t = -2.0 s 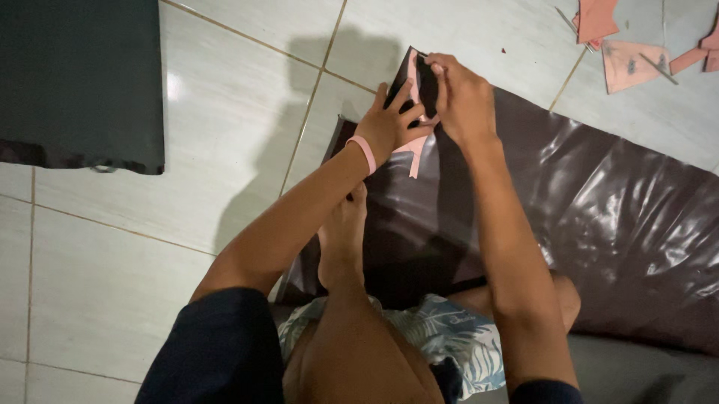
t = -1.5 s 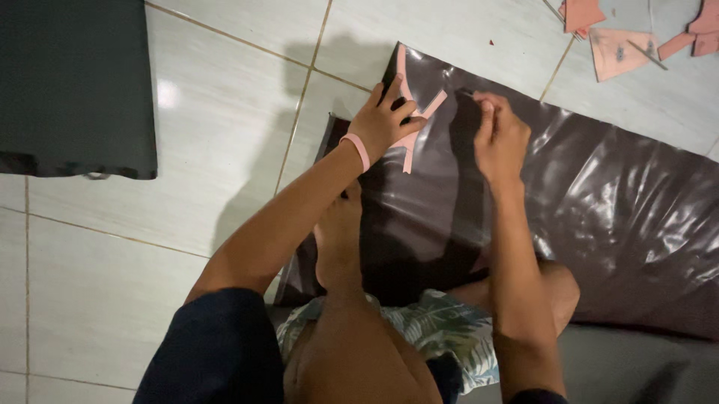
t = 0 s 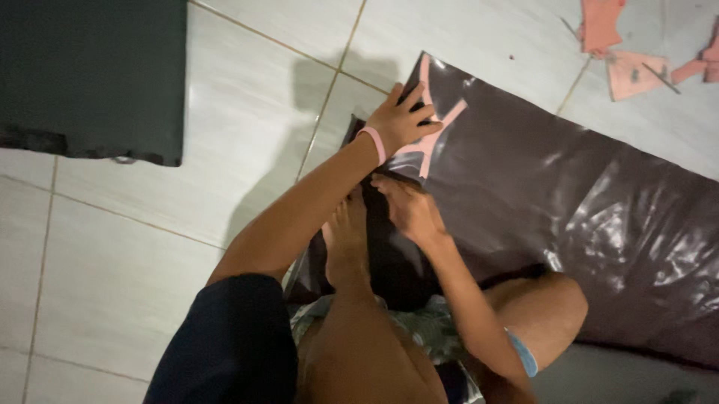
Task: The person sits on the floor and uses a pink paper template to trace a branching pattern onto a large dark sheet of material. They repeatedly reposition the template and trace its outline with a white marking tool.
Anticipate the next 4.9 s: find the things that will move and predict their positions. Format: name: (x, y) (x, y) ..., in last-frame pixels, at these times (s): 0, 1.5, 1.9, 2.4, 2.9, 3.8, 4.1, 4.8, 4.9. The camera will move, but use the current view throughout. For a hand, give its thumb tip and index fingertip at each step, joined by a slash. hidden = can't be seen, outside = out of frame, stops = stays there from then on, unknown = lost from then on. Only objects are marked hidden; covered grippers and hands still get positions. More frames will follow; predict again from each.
pink branching paper template: (431, 135) (426, 132) (454, 95) (459, 198) (433, 207) (375, 220) (345, 229) (340, 243) (340, 242)
thin white marking tool: (375, 177) (455, 204) (501, 246) (474, 236) (479, 254) (417, 262) (395, 265) (415, 262) (417, 262)
left hand: (399, 137)/(437, 125) (409, 119)/(431, 102) (414, 82)/(402, 82) (341, 261)/(345, 239) (318, 215)/(313, 198) (196, 239)/(188, 239) (49, 270)/(40, 270) (316, 253)/(332, 219) (317, 255)/(335, 219)
right hand: (388, 191)/(378, 181) (469, 213)/(462, 206) (514, 259)/(506, 249) (472, 240)/(483, 236) (450, 218)/(457, 207) (362, 248)/(389, 220) (344, 248)/(364, 220) (348, 255)/(384, 213) (349, 255)/(383, 213)

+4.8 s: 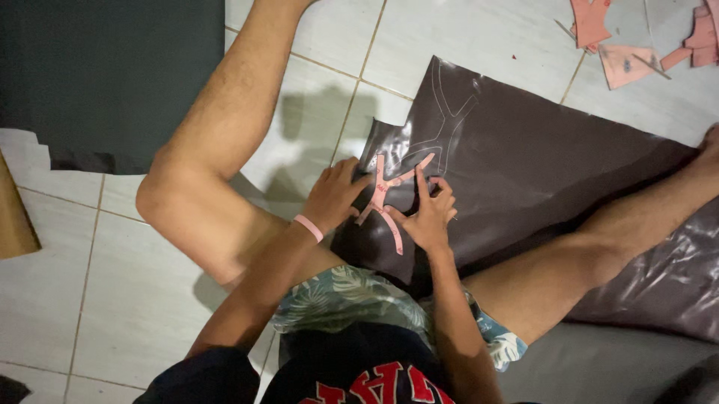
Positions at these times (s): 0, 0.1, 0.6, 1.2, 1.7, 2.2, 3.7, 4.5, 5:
thin white marking tool: (453, 214) (455, 213) (459, 210) (458, 212) (457, 212) (456, 212) (458, 214) (455, 215) (424, 219)
left hand: (354, 211)/(370, 174) (355, 212)/(372, 174) (357, 217)/(371, 176) (357, 218)/(372, 182) (358, 222)/(373, 179) (359, 224)/(375, 176) (360, 221)/(376, 176) (380, 197)/(382, 186) (383, 208)/(387, 180)

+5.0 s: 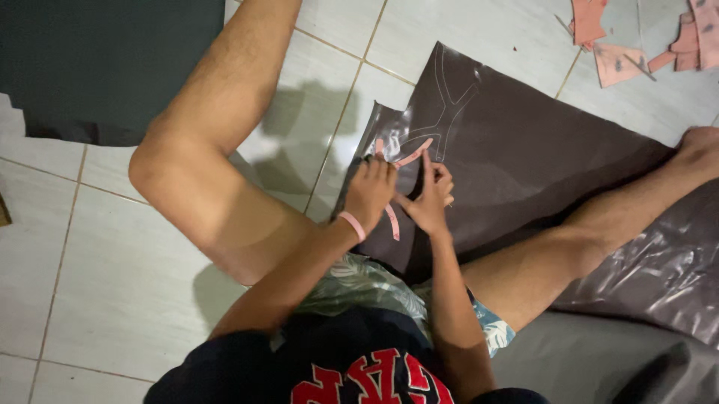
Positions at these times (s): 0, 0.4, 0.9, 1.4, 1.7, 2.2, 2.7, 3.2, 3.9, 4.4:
thin white marking tool: (420, 203) (394, 203) (360, 204) (385, 146) (399, 145) (411, 162) (431, 143) (375, 180) (381, 244) (356, 225)
left hand: (379, 189)/(386, 161) (363, 201)/(392, 179) (404, 199)/(399, 173) (376, 204)/(403, 174) (381, 186)/(388, 167) (376, 187)/(393, 163) (370, 198)/(392, 165) (359, 204)/(394, 167) (365, 192)/(389, 165) (365, 189)/(389, 165)
right hand: (392, 194)/(427, 153) (416, 172)/(407, 162) (374, 211)/(360, 202) (396, 146)/(389, 139) (408, 147)/(401, 141) (425, 167)/(415, 158) (442, 147)/(437, 142) (392, 195)/(381, 181) (399, 265)/(384, 252) (371, 240)/(360, 230)

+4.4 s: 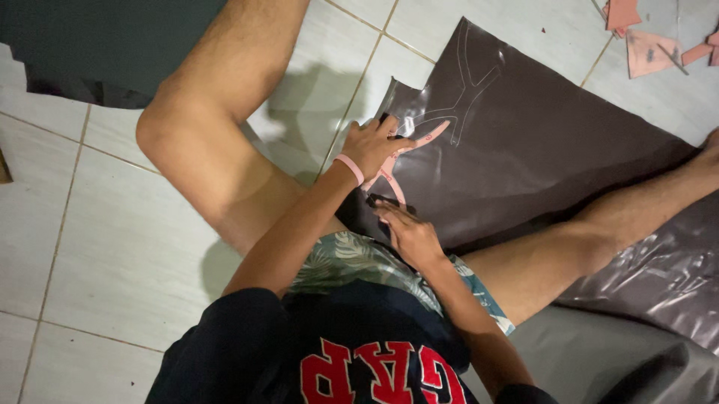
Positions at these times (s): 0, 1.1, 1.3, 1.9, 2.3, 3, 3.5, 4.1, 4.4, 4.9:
pink branching paper template: (389, 162) (387, 161) (387, 161) (402, 167) (428, 184) (425, 182) (428, 178) (432, 170) (454, 167) (490, 152)
thin white marking tool: (374, 204) (414, 226) (423, 225) (465, 201) (476, 182) hidden hidden hidden hidden hidden
left hand: (385, 169)/(411, 146) (379, 171)/(411, 142) (373, 181)/(411, 144) (376, 197)/(412, 162) (397, 209)/(430, 173) (401, 200)/(424, 165) (404, 199)/(426, 161) (411, 192)/(426, 147) (411, 102)/(398, 80) (418, 118)/(414, 105)
right hand: (389, 220)/(379, 210) (426, 236)/(419, 225) (434, 233)/(428, 226) (477, 210)/(469, 207) (469, 195)/(477, 183) (428, 213)/(469, 165) (426, 210)/(472, 163) (429, 206)/(459, 176) (441, 196)/(452, 189) (463, 175)/(489, 164)

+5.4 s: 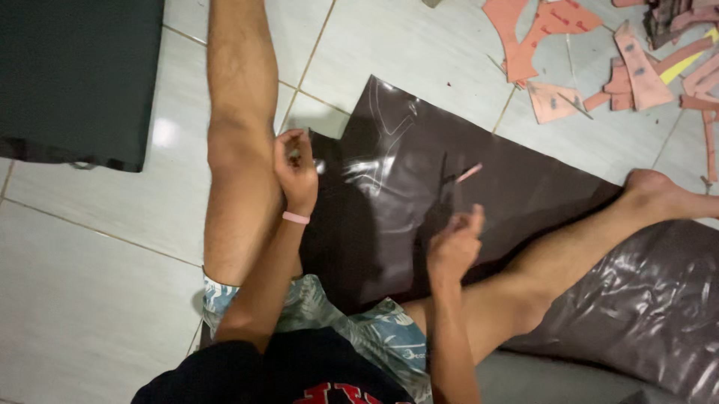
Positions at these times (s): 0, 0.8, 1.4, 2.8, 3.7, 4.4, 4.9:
pink branching paper template: (460, 189) (446, 191) (442, 181) (438, 166) stops
left hand: (307, 140)/(305, 136) (324, 145)/(324, 138) (337, 157)/(335, 149) (389, 196)/(426, 137) (385, 191)/(425, 130) (372, 197)/(426, 126) (373, 201)/(425, 131)
right hand: (452, 221)/(475, 206) (434, 214)/(462, 186) (440, 193)/(445, 184) (424, 201)/(447, 169) stops

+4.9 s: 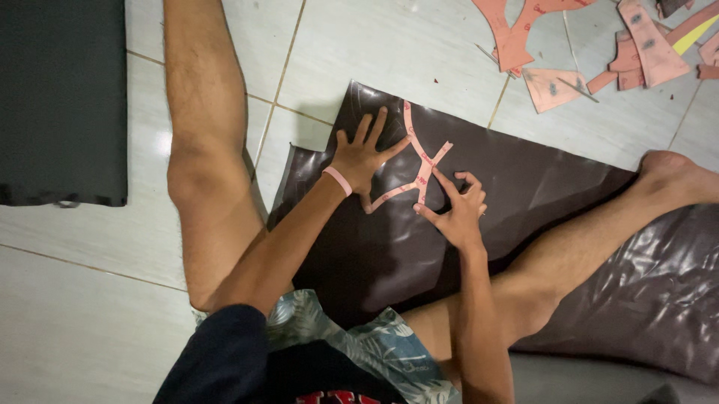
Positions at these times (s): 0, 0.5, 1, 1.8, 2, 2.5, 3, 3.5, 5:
thin white marking tool: hidden hidden hidden (364, 217) (362, 218) (418, 157) (410, 108) (424, 113) (464, 145)
left hand: (364, 216)/(410, 139) (366, 216)/(412, 139) (382, 186)/(411, 141) (377, 216)/(408, 188) (378, 216)/(420, 183) (367, 211)/(428, 193) (415, 212)/(438, 173) (406, 197)/(436, 172) (409, 189)/(430, 166)
right hand: (413, 212)/(433, 174) (414, 214)/(433, 177) (410, 213)/(429, 176) (374, 216)/(367, 215) (375, 219)/(366, 219) (440, 186)/(419, 165) (422, 107)/(412, 102) (432, 113)/(425, 105) (473, 150)/(468, 143)

